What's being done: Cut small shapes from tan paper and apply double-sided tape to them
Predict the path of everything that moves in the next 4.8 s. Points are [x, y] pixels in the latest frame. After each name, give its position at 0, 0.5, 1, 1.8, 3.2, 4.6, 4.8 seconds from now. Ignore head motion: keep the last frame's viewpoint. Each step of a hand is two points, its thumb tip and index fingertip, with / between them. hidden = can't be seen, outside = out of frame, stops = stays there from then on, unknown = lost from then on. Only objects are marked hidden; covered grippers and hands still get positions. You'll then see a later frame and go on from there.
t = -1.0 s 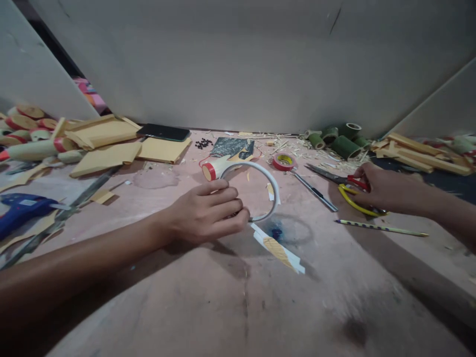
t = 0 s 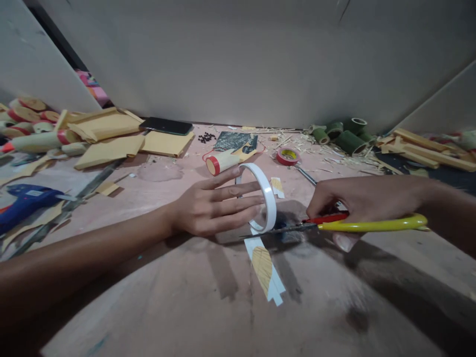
white double-sided tape roll: [257, 198] [259, 201] [260, 198] [255, 188] [162, 183] stops
red and yellow handled scissors: [337, 227] [316, 222] [319, 222] [319, 221] [349, 232] [339, 242] [346, 249]
tan paper shape with tape backing: [263, 268] [261, 268] [264, 266] [263, 248] [281, 211] [277, 215] [280, 217]
left hand: [245, 221]/[258, 220] [245, 223]/[258, 221] [244, 221]/[259, 220] [239, 209]/[256, 208] [234, 214]/[236, 195] [289, 205]/[281, 219] [292, 207]/[285, 222]

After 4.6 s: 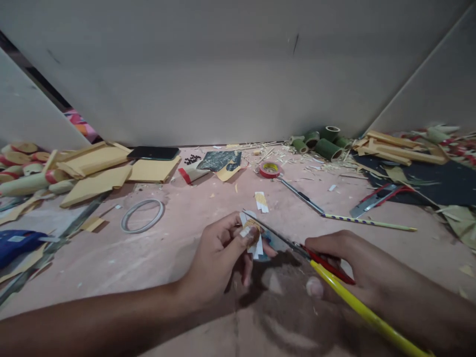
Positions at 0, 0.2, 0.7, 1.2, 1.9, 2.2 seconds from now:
red and yellow handled scissors: [312, 259] [312, 267] [311, 280] [310, 284] [312, 290] [314, 291]
tan paper shape with tape backing: [254, 236] [253, 239] [253, 249] [256, 252] [254, 259] [252, 259]
left hand: [263, 226]/[260, 239] [263, 229]/[260, 243] [268, 237]/[265, 254] [270, 238]/[273, 255] [265, 246]/[262, 271] [271, 250]/[266, 273]
right hand: [296, 286]/[317, 295] [294, 290]/[318, 302] [306, 308]/[306, 310] [296, 315]/[305, 322] [308, 318]/[295, 309] [312, 324]/[297, 295]

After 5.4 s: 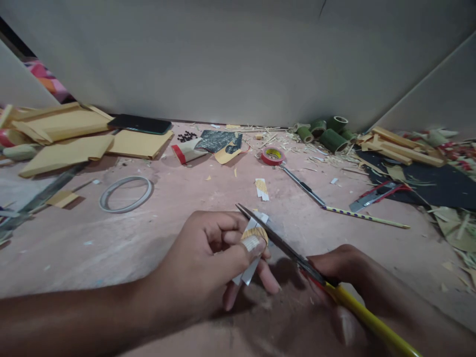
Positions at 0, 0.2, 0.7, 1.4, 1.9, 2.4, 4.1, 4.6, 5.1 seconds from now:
tan paper shape with tape backing: [254, 241] [254, 235] [253, 234] [254, 236] [254, 237] [250, 237] [240, 233] stops
left hand: [275, 240]/[264, 262] [278, 234]/[263, 257] [279, 229]/[265, 254] [278, 235]/[264, 262] [276, 236]/[264, 258] [274, 236]/[264, 254] [263, 236]/[254, 257] [265, 240]/[254, 255] [263, 230]/[255, 254]

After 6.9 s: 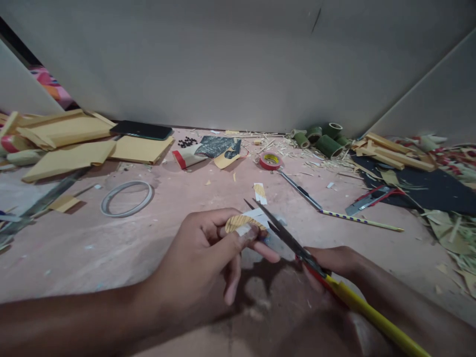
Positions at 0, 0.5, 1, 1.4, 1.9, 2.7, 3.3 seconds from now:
tan paper shape with tape backing: [245, 224] [247, 228] [247, 233] stops
left hand: [269, 225]/[263, 247] [273, 232]/[270, 255] [273, 237]/[267, 260] [270, 236]/[267, 259] [272, 235]/[270, 262] [274, 237]/[268, 262] [267, 239]/[269, 261]

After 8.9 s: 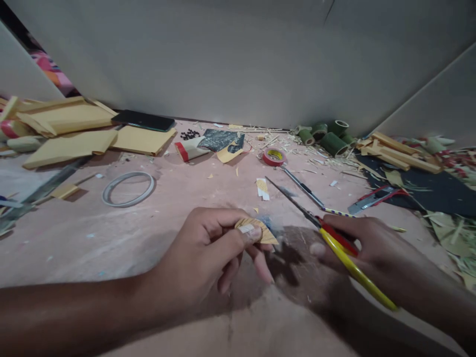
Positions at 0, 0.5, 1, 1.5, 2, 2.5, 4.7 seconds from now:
red and yellow handled scissors: [325, 231] [315, 218] stops
tan paper shape with tape backing: [258, 232] [271, 243] [269, 250] [263, 251] [262, 260] stops
left hand: [264, 228]/[268, 256] [275, 239]/[278, 280] [271, 246]/[271, 273] [255, 251]/[252, 269] [248, 259]/[250, 272] [250, 257]/[249, 272] [250, 264]/[249, 270]
right hand: [305, 247]/[328, 257] [292, 244]/[294, 260] [268, 248]/[282, 270] [272, 217]/[287, 223] [284, 189]/[284, 195] [363, 142]/[353, 144] unknown

